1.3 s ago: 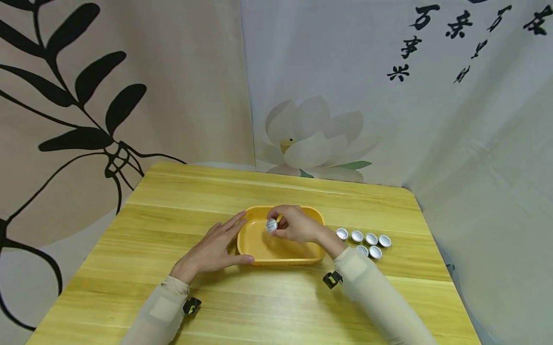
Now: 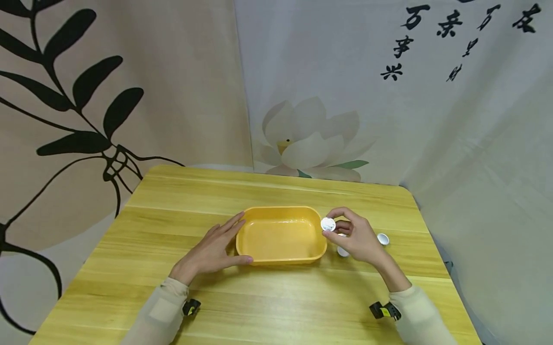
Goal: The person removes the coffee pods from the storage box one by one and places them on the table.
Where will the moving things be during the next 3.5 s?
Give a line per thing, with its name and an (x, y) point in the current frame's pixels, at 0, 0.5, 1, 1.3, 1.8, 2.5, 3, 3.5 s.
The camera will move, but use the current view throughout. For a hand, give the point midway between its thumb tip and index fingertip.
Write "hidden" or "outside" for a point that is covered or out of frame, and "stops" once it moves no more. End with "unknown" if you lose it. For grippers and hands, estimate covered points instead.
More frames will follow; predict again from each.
small white coffee pod: (328, 224) (351, 226) (375, 232) (386, 236) (398, 247) (391, 254) (389, 252) hidden
right hand: (320, 227) (343, 227) (367, 233) (378, 237) (388, 246) (381, 256) (380, 253) unknown

